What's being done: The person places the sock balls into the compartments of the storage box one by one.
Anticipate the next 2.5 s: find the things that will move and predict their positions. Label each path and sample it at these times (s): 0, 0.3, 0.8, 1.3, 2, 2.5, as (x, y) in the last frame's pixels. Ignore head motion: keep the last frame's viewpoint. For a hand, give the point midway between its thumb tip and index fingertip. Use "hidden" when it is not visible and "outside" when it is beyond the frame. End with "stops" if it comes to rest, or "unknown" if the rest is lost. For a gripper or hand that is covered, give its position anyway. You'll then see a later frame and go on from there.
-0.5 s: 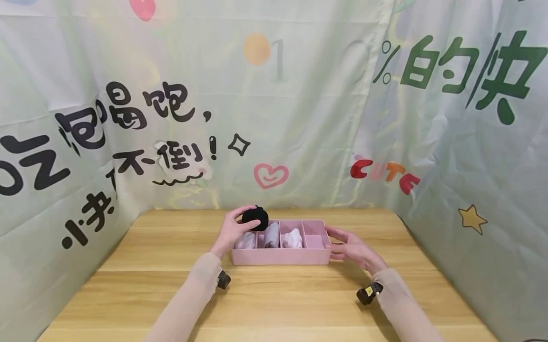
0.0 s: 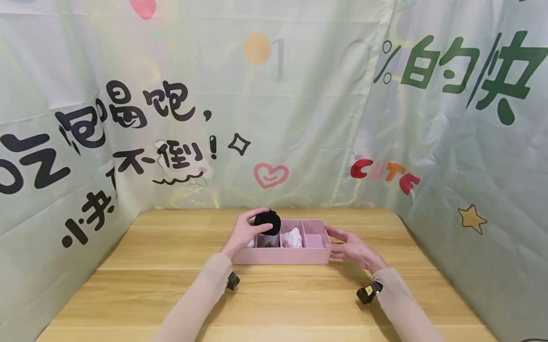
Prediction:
black sock ball: (267, 222) (275, 224) (289, 224) (303, 226) (314, 233) (314, 239)
left hand: (274, 218) (283, 219) (296, 221) (309, 222) (319, 226) (312, 225)

